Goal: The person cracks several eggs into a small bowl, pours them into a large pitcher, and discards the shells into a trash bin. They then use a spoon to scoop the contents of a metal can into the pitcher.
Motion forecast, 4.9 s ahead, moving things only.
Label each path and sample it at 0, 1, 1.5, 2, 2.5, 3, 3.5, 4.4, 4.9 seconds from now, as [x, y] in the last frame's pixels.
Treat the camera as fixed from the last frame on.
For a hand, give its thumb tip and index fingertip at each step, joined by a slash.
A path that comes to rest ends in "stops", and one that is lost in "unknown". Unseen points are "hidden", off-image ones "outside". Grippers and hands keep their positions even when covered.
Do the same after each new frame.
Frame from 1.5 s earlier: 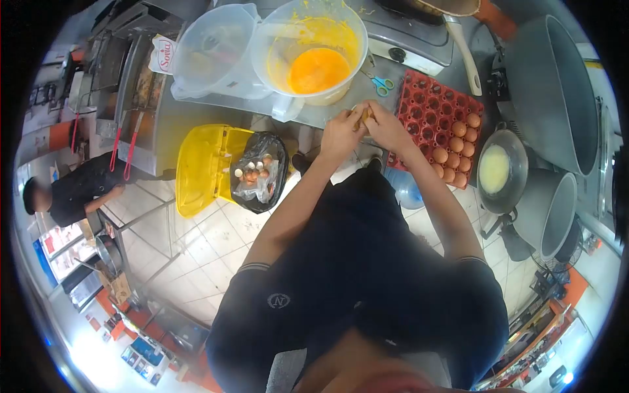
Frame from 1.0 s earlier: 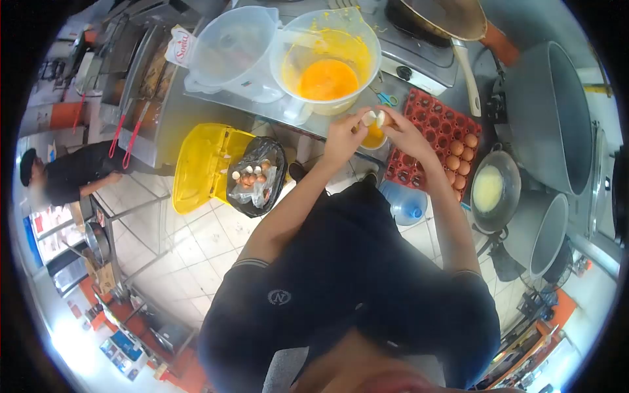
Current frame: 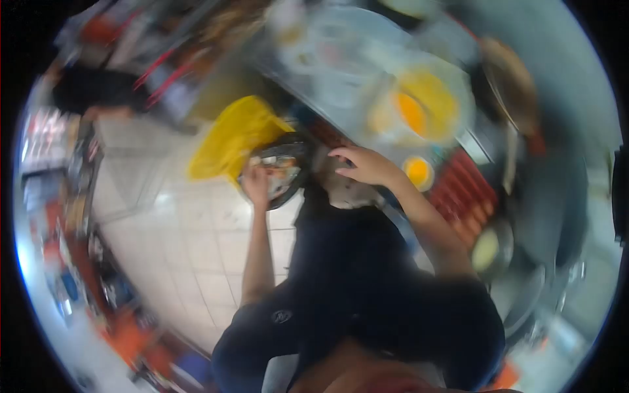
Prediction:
brown egg: hidden [485, 208] [460, 171] [459, 144] hidden hidden hidden [423, 169] [438, 166]
left hand: [259, 169]/[250, 156] [408, 108]/[407, 83] [409, 111]/[409, 91] [413, 115]/[411, 97] [444, 195]/[446, 177] [432, 182]/[438, 167] [428, 184]/[434, 167] [415, 170]/[425, 156] [389, 161]/[390, 154]
right hand: [339, 173]/[332, 154] [483, 212]/[497, 195] [454, 164]/[460, 152] [453, 138]/[462, 127] [457, 161]/[454, 158] [435, 179]/[430, 169] [432, 178]/[429, 165] [425, 177]/[428, 158] [433, 174]/[442, 157]

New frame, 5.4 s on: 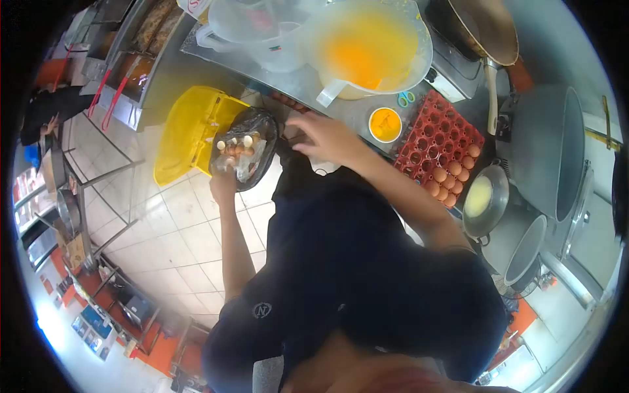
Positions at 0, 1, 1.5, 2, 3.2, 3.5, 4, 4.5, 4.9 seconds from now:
small white bowl: [385, 124] [386, 124] [416, 119] [447, 67] [454, 89] [388, 118] stops
left hand: [231, 161]/[221, 163] [285, 135]/[284, 129] [294, 131]/[294, 124] [314, 104]/[302, 80] [346, 79]/[333, 44] [343, 76]/[333, 44] [337, 71]/[331, 42] [332, 70]/[325, 42] [339, 69]/[332, 42]
right hand: [299, 150]/[293, 124] [382, 138]/[394, 108] [411, 138]/[426, 102] [444, 95]/[451, 43] [448, 108]/[482, 64] [376, 136]/[399, 98] [454, 163]/[459, 148] [471, 147]/[486, 145] [466, 149]/[485, 147]

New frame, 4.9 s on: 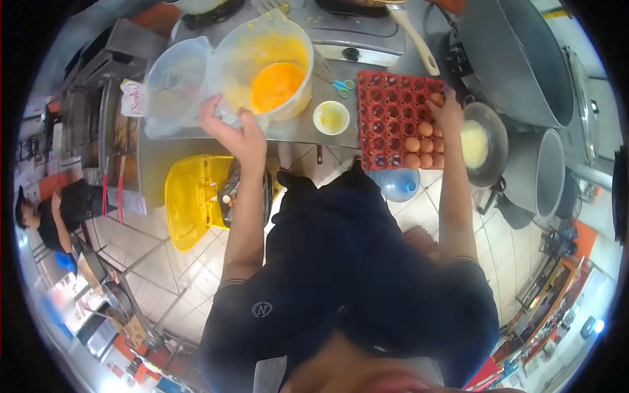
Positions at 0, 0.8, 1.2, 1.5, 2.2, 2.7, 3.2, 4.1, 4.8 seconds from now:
brown egg: [436, 100] [419, 114] [359, 82] [308, 85] [314, 80] [327, 109] [332, 113] [339, 107] [244, 190]
left hand: [242, 110]/[219, 96] [243, 114]/[216, 100] [246, 113]/[221, 100] [245, 112]/[219, 100] [260, 122]/[239, 111] [327, 119]/[320, 103] [332, 123]/[328, 105] [306, 140]/[299, 121] [240, 207]/[227, 204]
right hand: [431, 104]/[449, 92] [415, 105]/[417, 93] [338, 85]/[340, 70] [294, 87]/[293, 67] [294, 84]/[298, 56] [333, 104]/[330, 108] [332, 115]/[325, 104] [341, 117]/[333, 98] [253, 204]/[227, 191]

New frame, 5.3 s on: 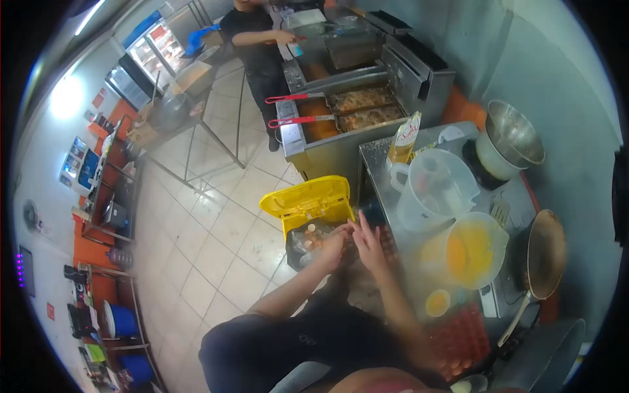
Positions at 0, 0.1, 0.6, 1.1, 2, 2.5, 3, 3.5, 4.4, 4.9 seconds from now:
brown egg: hidden hidden hidden [446, 363] [473, 324] [475, 287] [470, 283] [474, 288] [449, 307] [453, 303]
left hand: [347, 233]/[355, 225] [347, 228]/[354, 218] [337, 201]/[340, 199] [426, 232]/[426, 211] [457, 251]/[463, 233] [458, 254]/[465, 238] [459, 255]/[464, 239] [462, 255]/[466, 239] [445, 310]/[457, 303] [446, 302]/[458, 294]
right hand: [355, 234]/[363, 212] [356, 235]/[365, 213] [357, 240]/[366, 215] [443, 363]/[463, 352] [474, 315]/[482, 312] [472, 282]/[482, 278] [463, 281]/[472, 280] [469, 286]/[474, 289] [445, 310]/[452, 300] [445, 311]/[454, 298]

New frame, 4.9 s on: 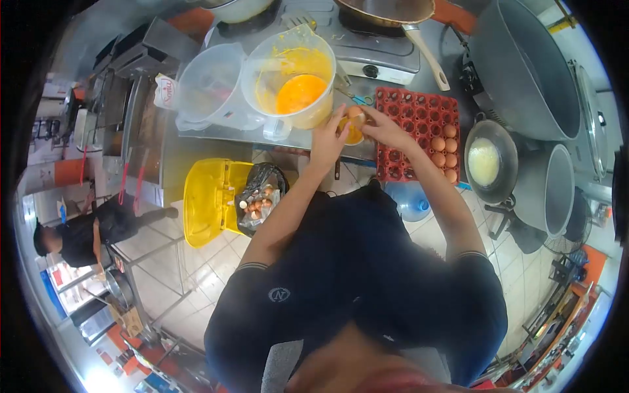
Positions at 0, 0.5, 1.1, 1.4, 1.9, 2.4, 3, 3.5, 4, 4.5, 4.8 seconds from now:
brown egg: [356, 116] [281, 176] hidden hidden hidden hidden hidden hidden hidden hidden hidden
brown egg: [438, 143] [438, 143] [438, 143] [438, 143] [435, 137] [435, 128] [353, 100] [339, 87] [361, 121] stops
left hand: [346, 124]/[344, 107] [321, 154]/[319, 134] [246, 129]/[239, 120] [254, 115]/[248, 102] [272, 111]/[265, 97] [271, 112]/[263, 97] [276, 114]/[264, 98] [279, 119]/[267, 106] [357, 126]/[353, 108] [354, 132]/[353, 114] [352, 132]/[352, 115]
right hand: [360, 128]/[354, 111] [287, 185]/[271, 162] [437, 148]/[433, 122] [436, 146]/[436, 119] [435, 145]/[430, 117] [439, 133]/[438, 111] [338, 102]/[341, 82] [323, 92]/[321, 71] [364, 103]/[358, 117] [353, 127]/[351, 116] [353, 127]/[353, 118]

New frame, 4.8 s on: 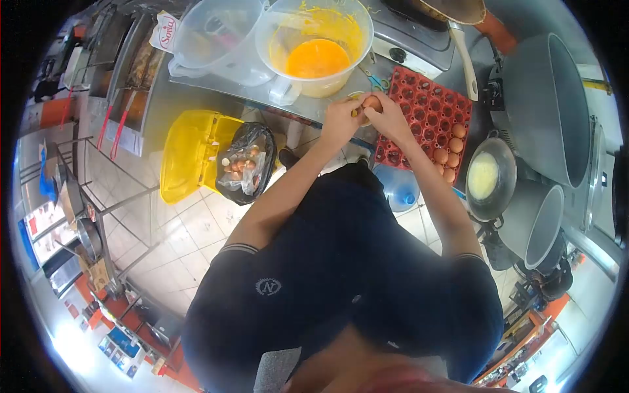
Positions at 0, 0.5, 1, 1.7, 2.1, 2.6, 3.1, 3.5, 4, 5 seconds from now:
small white bowl: [360, 110] [360, 110] [360, 110] [360, 110] [360, 110] [360, 110] [364, 107] [392, 45] [312, 6] [343, 109]
brown egg: [371, 104] [377, 102] [376, 102] [382, 95] [291, 131] hidden hidden hidden hidden hidden
left hand: [364, 113]/[369, 95] [348, 107]/[350, 92] [344, 105]/[342, 90] [332, 108]/[332, 94] [250, 145]/[246, 136] [219, 171]/[216, 164] [260, 73]/[248, 55] [287, 58]/[276, 36] [283, 61]/[272, 38] [323, 42]/[323, 11]
right hand: [367, 108]/[368, 98] [373, 107]/[374, 95] [374, 110]/[373, 91] [385, 94]/[385, 91] [298, 140]/[298, 124] [335, 132]/[334, 112] [363, 125]/[371, 90] [391, 74]/[406, 27] [301, 25]/[300, 20] [335, 120]/[349, 91]

